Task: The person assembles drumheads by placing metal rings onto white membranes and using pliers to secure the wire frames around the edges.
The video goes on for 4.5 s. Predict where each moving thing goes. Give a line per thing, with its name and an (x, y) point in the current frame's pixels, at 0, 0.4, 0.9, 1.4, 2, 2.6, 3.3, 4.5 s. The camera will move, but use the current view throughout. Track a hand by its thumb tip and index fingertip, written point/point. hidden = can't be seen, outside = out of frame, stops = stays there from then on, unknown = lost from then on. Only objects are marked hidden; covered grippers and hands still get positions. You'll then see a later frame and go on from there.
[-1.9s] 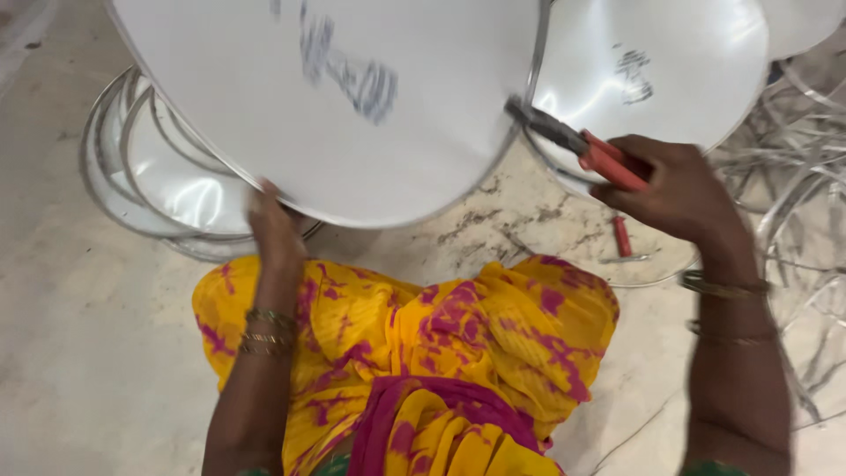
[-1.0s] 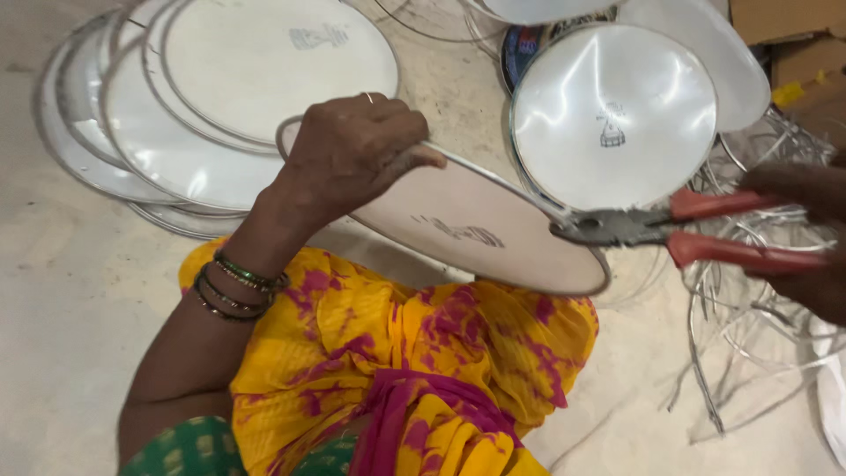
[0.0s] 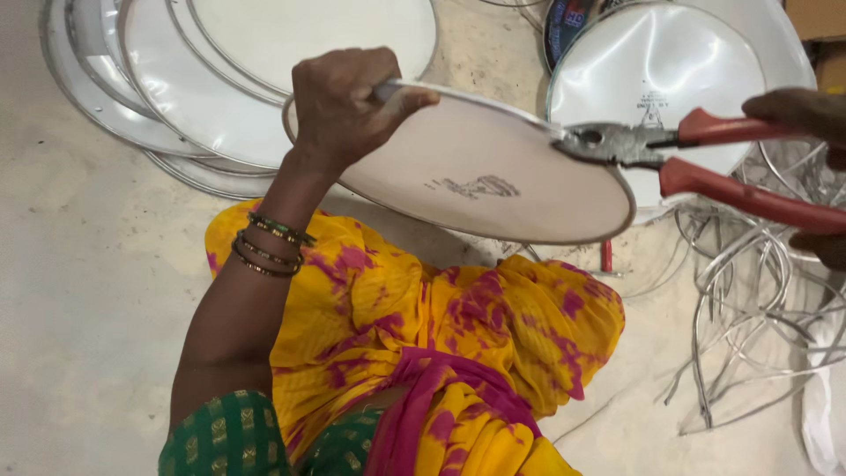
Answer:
white drumhead with metal rim: (460, 165) (440, 193) (440, 248) (445, 159) (422, 167) (391, 169) (380, 172) (377, 173)
red-handled pliers: (668, 152) (651, 164) (604, 242) (626, 126) (537, 178) (569, 285) (632, 266) (621, 225)
left hand: (440, 99)/(380, 98) (403, 138)/(346, 137) (380, 173)/(336, 163) (416, 75)/(355, 100) (335, 96)/(289, 134) (386, 75)/(316, 77) (418, 98)/(353, 88) (427, 113)/(360, 103)
right hand: (733, 224)/(687, 153) (748, 293)/(656, 214) (699, 304)/(620, 220) (723, 212)/(746, 124) (561, 243)/(589, 199) (561, 327)/(557, 254) (603, 324)/(587, 255) (628, 272)/(635, 234)

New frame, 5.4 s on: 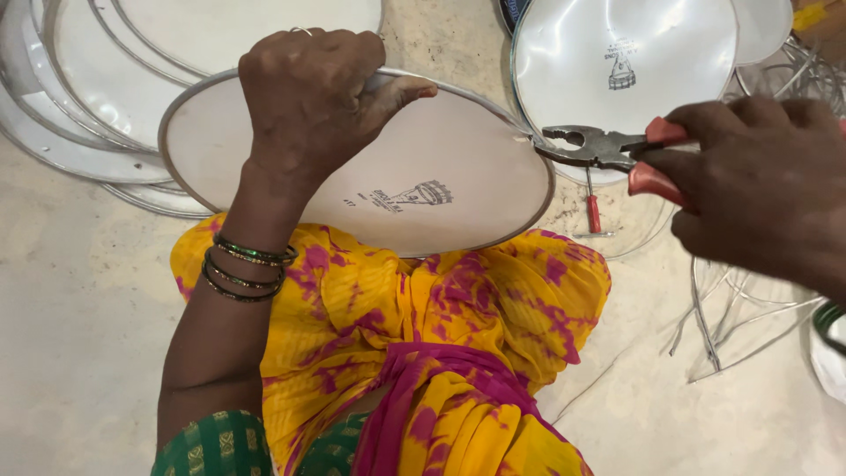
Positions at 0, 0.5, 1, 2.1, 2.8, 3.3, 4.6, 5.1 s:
white drumhead with metal rim: (364, 163) (364, 166) (358, 167) (363, 164) (361, 167) (358, 165) (335, 160) (332, 162)
red-handled pliers: (638, 155) (625, 141) (589, 136) (643, 151) (644, 155) (641, 155) (614, 166) (600, 169)
left hand: (429, 92)/(348, 95) (454, 106)/(379, 99) (444, 107)/(365, 107) (422, 98)/(348, 97) (426, 103)/(351, 104) (426, 101)/(355, 100) (421, 92)/(345, 101) (398, 112)/(323, 125)
right hand: (684, 208)/(656, 156) (663, 181)/(634, 145) (655, 168)/(620, 139) (709, 188)/(663, 145) (673, 181)/(661, 151) (690, 184)/(667, 149) (609, 165)/(670, 149) (585, 193)/(611, 195)

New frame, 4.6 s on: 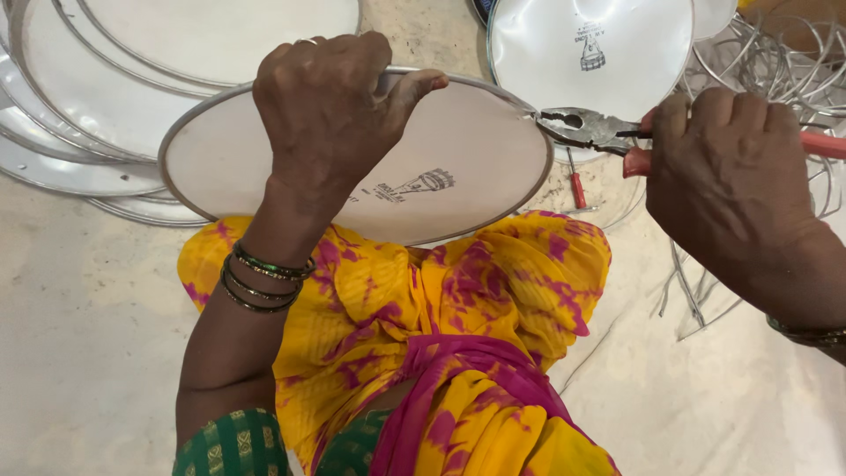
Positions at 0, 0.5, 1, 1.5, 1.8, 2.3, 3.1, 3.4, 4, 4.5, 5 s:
white drumhead with metal rim: (360, 159) (360, 161) (360, 152) (374, 149) (373, 150) (374, 151) (372, 161) (367, 165) (366, 193) (375, 214) (386, 216)
red-handled pliers: (632, 140) (610, 144) (649, 124) (631, 179) (558, 237) (615, 162) (636, 105) (637, 104) (650, 188) (624, 225) (577, 234)
left hand: (441, 82)/(366, 97) (422, 105)/(348, 124) (385, 82)/(308, 106) (382, 82)/(306, 105) (386, 81)/(308, 97) (394, 87)/(318, 110) (403, 117)/(329, 131) (400, 119)/(323, 135) (397, 165)/(323, 164) (376, 194)/(307, 168) (361, 192)/(291, 168)
right hand: (628, 140)/(686, 119) (597, 169)/(620, 168) (647, 143)/(623, 139) (666, 200)/(615, 206) (590, 286)/(542, 264) (616, 204)/(619, 174) (660, 122)/(661, 106) (642, 120)/(661, 76) (645, 202)/(660, 151) (635, 242)/(597, 195) (583, 262)/(539, 240)

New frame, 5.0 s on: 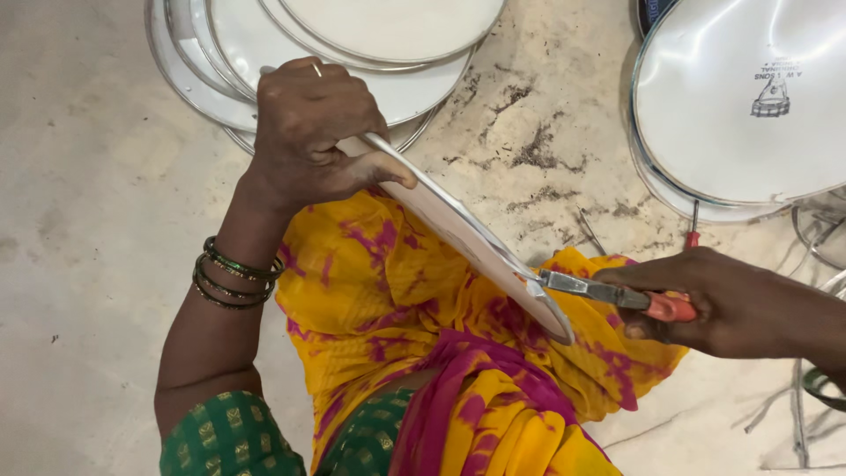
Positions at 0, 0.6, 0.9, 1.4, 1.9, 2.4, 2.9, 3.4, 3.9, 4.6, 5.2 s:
white drumhead with metal rim: (436, 214) (436, 187) (445, 188) (475, 144) (449, 192) (494, 110) outside (450, 18) (452, 33) (465, 46) (496, 41)
red-handled pliers: (645, 303) (587, 251) (620, 242) (697, 238) (616, 357) (546, 315) (543, 299) (492, 305) (470, 325) (480, 273) (487, 263)
left hand: (419, 184)/(366, 144) (400, 129)/(370, 72) (424, 121)/(381, 83) (341, 21)/outside (278, 76)/(367, 97) (373, 64)/(386, 42) (209, 45)/(228, 5) (251, 101)/(281, 110) (273, 128)/(296, 123) (276, 139)/(298, 143) (327, 135)/(357, 138)
right hand: (640, 335)/(601, 293) (575, 277)/(558, 260) (589, 277)/(584, 236) (647, 209)/(674, 190) (579, 341)/(593, 317) (539, 316)/(522, 292) (544, 295)/(541, 279) (496, 323)/(494, 301) (472, 352)/(480, 321) (495, 310)/(468, 278) (496, 293)/(489, 304)

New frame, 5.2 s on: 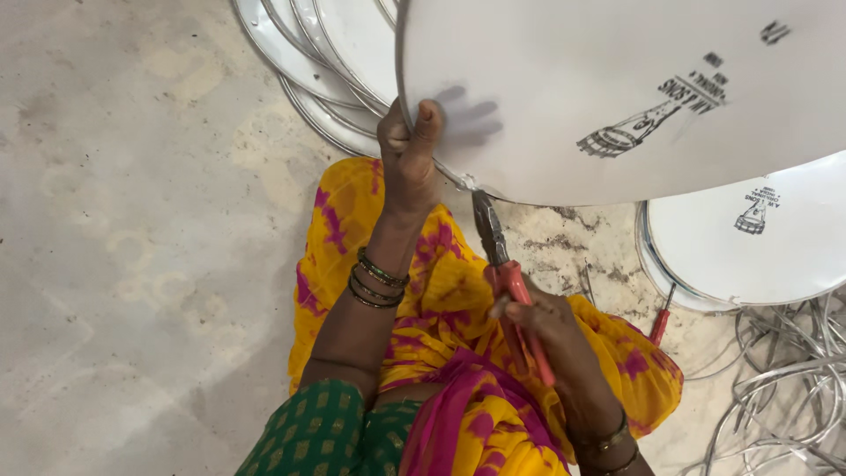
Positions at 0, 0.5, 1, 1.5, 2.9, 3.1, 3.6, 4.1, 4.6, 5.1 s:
white drumhead with metal rim: (628, 79) (618, 89) (616, 116) (649, 167) (687, 120) (673, 95) (607, 50) (649, 55) (647, 51) (572, 47)
red-handled pliers: (504, 274) (491, 278) (490, 263) (494, 259) (505, 258) (505, 247) (512, 233) (524, 248) (531, 251) (527, 274)
left hand: (430, 104)/(445, 117) (422, 97)/(426, 126) (417, 104)/(443, 101) (461, 138)/(486, 144) (525, 61)/(510, 103) (511, 51)/(512, 83) (456, 45)/(467, 56) (458, 47)/(466, 80) (491, 63)/(490, 104) (430, 54)/(444, 94)
right hand: (507, 304)/(494, 313) (521, 319)/(489, 300) (524, 293)/(516, 308) (534, 271)/(522, 296) (490, 285)/(486, 235) (493, 270)/(498, 223) (493, 253)/(516, 219) (544, 275)/(522, 264) (545, 278)/(516, 251) (542, 294)/(517, 279)

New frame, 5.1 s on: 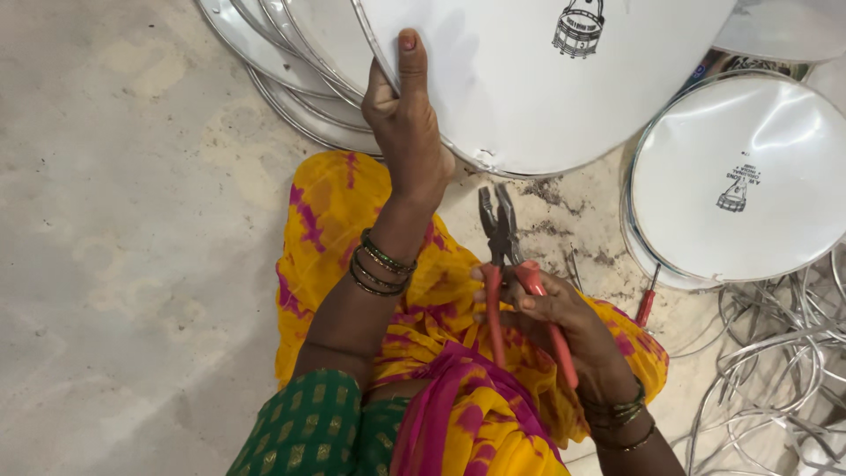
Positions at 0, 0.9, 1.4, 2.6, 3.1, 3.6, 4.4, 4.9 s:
white drumhead with metal rim: (555, 37) (681, 142) (676, 174) (678, 135) (676, 167) (685, 164) (675, 203) (682, 94)
red-handled pliers: (510, 270) (516, 272) (508, 272) (506, 269) (509, 267) (501, 269) (465, 284) (520, 269)
left hand: (406, 42)/(422, 85) (527, 168)/(529, 173) (541, 173)/(545, 169) (533, 163)/(539, 148) (529, 170)/(526, 166) (536, 148)/(516, 157) (578, 108)/(585, 91) (536, 43)/(549, 31)
right hand: (526, 290)/(500, 274) (550, 276)/(527, 287) (533, 281)/(519, 284) (537, 279)/(503, 277) (536, 282)/(497, 274) (503, 289)/(472, 285) (468, 304)/(446, 279) (509, 291)/(507, 272)

